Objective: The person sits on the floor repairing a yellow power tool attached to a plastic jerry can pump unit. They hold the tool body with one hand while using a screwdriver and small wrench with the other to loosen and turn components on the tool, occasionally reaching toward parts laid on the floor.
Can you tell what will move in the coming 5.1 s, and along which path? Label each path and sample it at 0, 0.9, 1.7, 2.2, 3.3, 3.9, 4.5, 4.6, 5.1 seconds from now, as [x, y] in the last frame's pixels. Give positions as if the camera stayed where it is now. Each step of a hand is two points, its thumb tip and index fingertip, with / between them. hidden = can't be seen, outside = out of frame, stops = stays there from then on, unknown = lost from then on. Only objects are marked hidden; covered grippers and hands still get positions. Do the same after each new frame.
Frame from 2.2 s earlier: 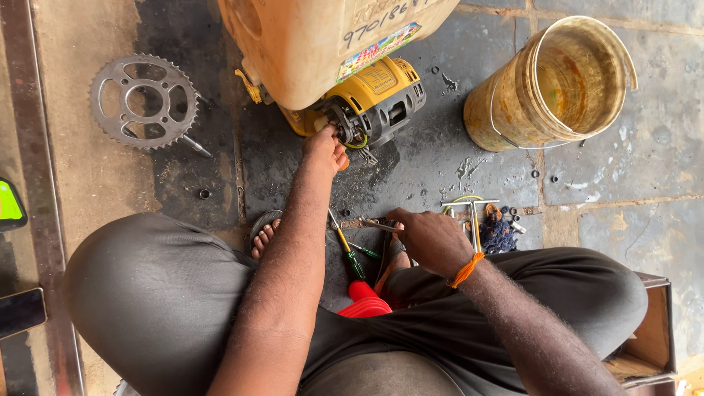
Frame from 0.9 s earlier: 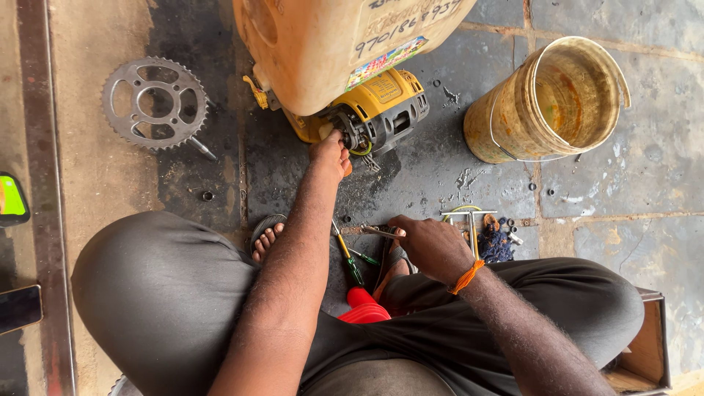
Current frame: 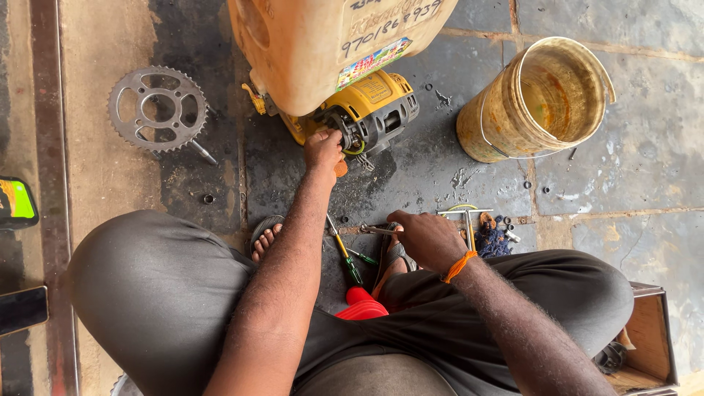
small steel wrench: [380, 230] [378, 230] [378, 229] [379, 231] [380, 230] [376, 226] [366, 159] [360, 153] [351, 144]
right hand: [396, 232]/[391, 219] [396, 231]/[390, 220] [394, 233]/[388, 220] [393, 233]/[389, 220] [393, 237]/[387, 221] [388, 229]/[382, 222] [376, 170]/[381, 165] [371, 165]/[376, 161] [364, 154]/[374, 161]

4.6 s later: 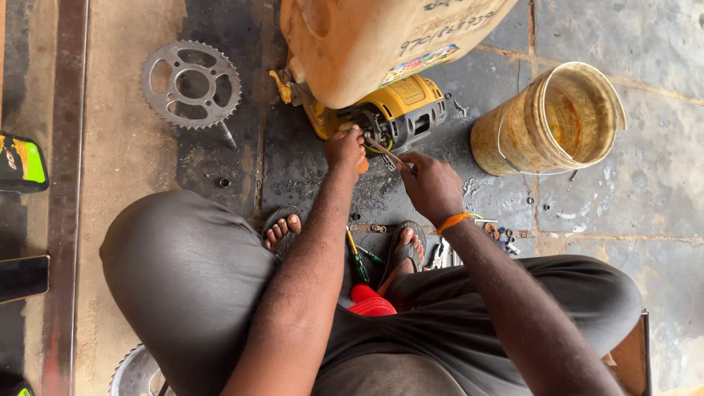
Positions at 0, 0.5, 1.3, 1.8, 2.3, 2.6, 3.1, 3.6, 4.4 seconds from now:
small steel wrench: [388, 153] [380, 142] [375, 155] [366, 162] [357, 162] [373, 164] [379, 151] [382, 148] [396, 135]
left hand: [359, 122]/[363, 129] [368, 129]/[370, 129] [368, 131]/[369, 133] [368, 136]/[364, 135] [356, 134]/[352, 137] [364, 130]/[363, 137] stops
right hand: [399, 166]/[402, 162] [392, 154]/[400, 162] [382, 179]/[388, 181] [361, 182]/[367, 184] [358, 181]/[363, 184] [372, 182]/[377, 179] [384, 167]/[384, 161] [391, 157]/[388, 151] [427, 123]/[400, 127]

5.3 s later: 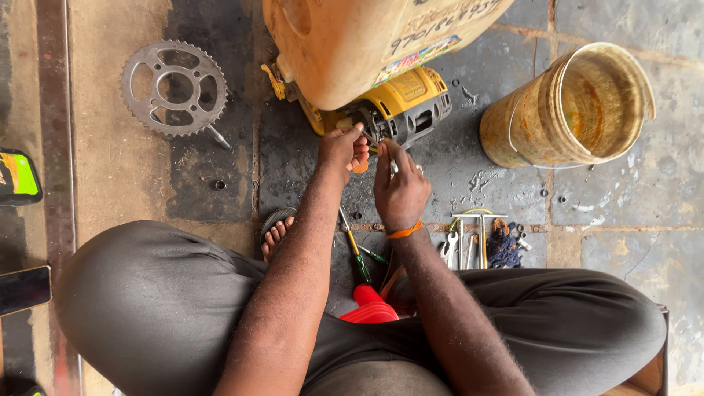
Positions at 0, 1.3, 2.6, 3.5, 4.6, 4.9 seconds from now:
small steel wrench: [380, 152] [376, 154] [363, 154] [375, 157] [363, 160] [372, 157]
right hand: [384, 147]/[387, 143] [381, 175]/[386, 174] [363, 181]/[367, 183] [378, 174]/[381, 173] [363, 183]/[366, 186] [372, 176]/[375, 178]

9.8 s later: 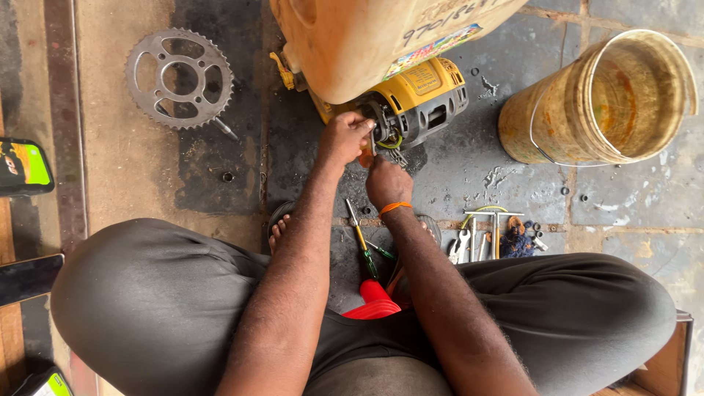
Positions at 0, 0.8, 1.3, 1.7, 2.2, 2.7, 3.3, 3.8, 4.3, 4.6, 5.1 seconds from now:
right hand: [373, 165]/[377, 167] [384, 164]/[388, 168] [373, 168]/[378, 175] [374, 168]/[378, 170] [378, 171]/[384, 178] [384, 158]/[388, 160] [389, 158]/[391, 157] [381, 171]/[384, 180] [371, 159]/[377, 163] [374, 166]/[377, 167] [385, 162]/[388, 151]

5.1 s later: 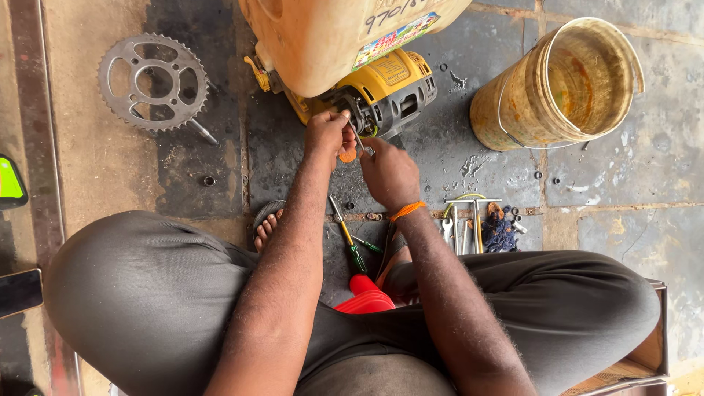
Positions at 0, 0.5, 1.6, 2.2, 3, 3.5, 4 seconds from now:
right hand: [361, 154]/[364, 144] [353, 161]/[358, 166] [362, 162]/[367, 162] [367, 163]/[369, 166] [365, 159]/[370, 151] [368, 164]/[371, 165] [353, 160]/[357, 160]

